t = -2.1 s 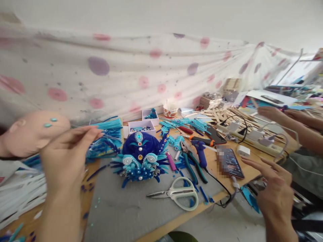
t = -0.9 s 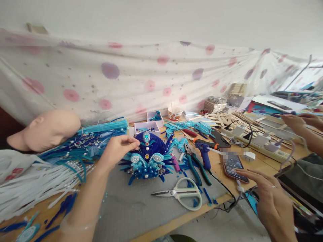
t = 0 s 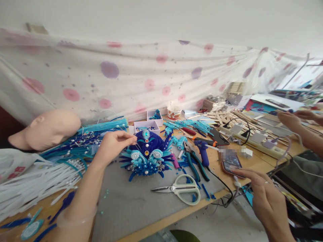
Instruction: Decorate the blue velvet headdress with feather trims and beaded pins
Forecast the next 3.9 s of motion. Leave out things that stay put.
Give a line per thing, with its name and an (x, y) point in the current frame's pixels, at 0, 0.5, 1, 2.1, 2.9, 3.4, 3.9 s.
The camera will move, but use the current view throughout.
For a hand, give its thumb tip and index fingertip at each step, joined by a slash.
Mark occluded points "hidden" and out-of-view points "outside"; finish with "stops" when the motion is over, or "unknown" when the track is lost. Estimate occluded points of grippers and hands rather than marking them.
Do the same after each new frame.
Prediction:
blue hot glue gun: (202, 149) (202, 149) (202, 149) (202, 149) (202, 149) (203, 146) (210, 188)
pair of turquoise beaded wire pins: (135, 141) (137, 144) (136, 137) (131, 139) (135, 140) (134, 140) (121, 150)
left hand: (138, 139)/(136, 141) (141, 141)/(138, 144) (140, 133)/(137, 134) (132, 139)/(129, 135) (140, 139)/(137, 134) (138, 139)/(135, 138) (117, 145)/(113, 144)
right hand: (252, 177)/(233, 173) (231, 169)/(224, 169) (206, 155)/(210, 153) (212, 164)/(213, 164) (208, 158)/(213, 155) (200, 149)/(203, 157) (207, 195)/(188, 191)

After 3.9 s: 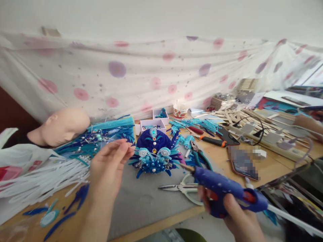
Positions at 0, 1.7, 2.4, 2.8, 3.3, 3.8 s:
blue hot glue gun: (225, 189) hidden (182, 165) (165, 144) (166, 146) (161, 144)
pair of turquoise beaded wire pins: (130, 147) (134, 161) (128, 145) (128, 140) stops
left hand: (128, 143)/(122, 142) (133, 157)/(128, 156) (121, 146)/(119, 146) (123, 144)/(119, 141) stops

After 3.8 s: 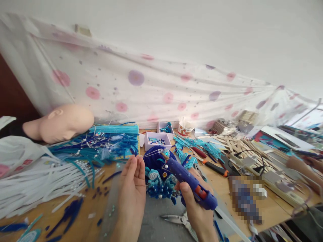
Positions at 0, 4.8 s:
pair of turquoise beaded wire pins: (140, 157) (156, 159)
left hand: (135, 162)/(134, 157) (161, 158)/(154, 157)

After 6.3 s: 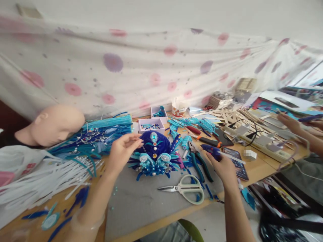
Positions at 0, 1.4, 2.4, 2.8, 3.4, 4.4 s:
left hand: (143, 140)/(140, 136) (140, 142)/(139, 128) (137, 141)/(130, 128) (129, 140)/(124, 130) (139, 143)/(135, 136) (141, 142)/(137, 135)
right hand: (206, 152)/(208, 158) (139, 140)/(138, 142) (141, 139)/(142, 139) (146, 133)/(143, 134) (143, 138)/(139, 138) (147, 138)/(143, 139)

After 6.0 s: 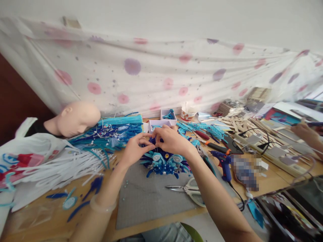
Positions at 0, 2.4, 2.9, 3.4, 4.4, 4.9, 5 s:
pair of turquoise beaded wire pins: (126, 184) (126, 184) (126, 184) (126, 184) (130, 190) (144, 182) (148, 179)
left hand: (157, 145)/(153, 137) (158, 141)/(158, 142) (155, 143)/(155, 137) (117, 159)/(118, 158) (120, 194)/(122, 197) (150, 182)/(151, 182) (155, 179)/(154, 180)

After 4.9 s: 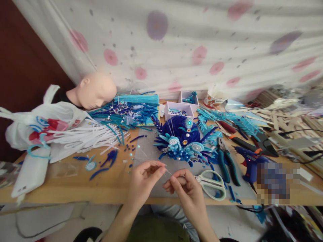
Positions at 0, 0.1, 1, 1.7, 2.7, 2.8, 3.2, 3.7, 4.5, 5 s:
pair of turquoise beaded wire pins: (156, 165) (162, 163) (180, 173) (177, 173) (173, 167) (177, 162) (166, 163) (157, 173) (160, 159) (165, 167)
left hand: (165, 167)/(164, 166) (170, 165)/(168, 165) (181, 162)/(171, 163) (181, 165)/(177, 171) (176, 161)/(171, 160) (179, 165)/(175, 155) (169, 162)/(166, 156) (169, 178)/(159, 155) (156, 151)/(155, 152) (161, 147)/(160, 149)
right hand: (172, 175)/(172, 180) (178, 176)/(177, 181) (198, 189)/(198, 196) (184, 177)/(181, 182) (178, 182)/(180, 192) (179, 178)/(180, 188) (180, 176)/(175, 188) (174, 181)/(174, 198) (175, 176)/(167, 191) (173, 189)/(175, 208)

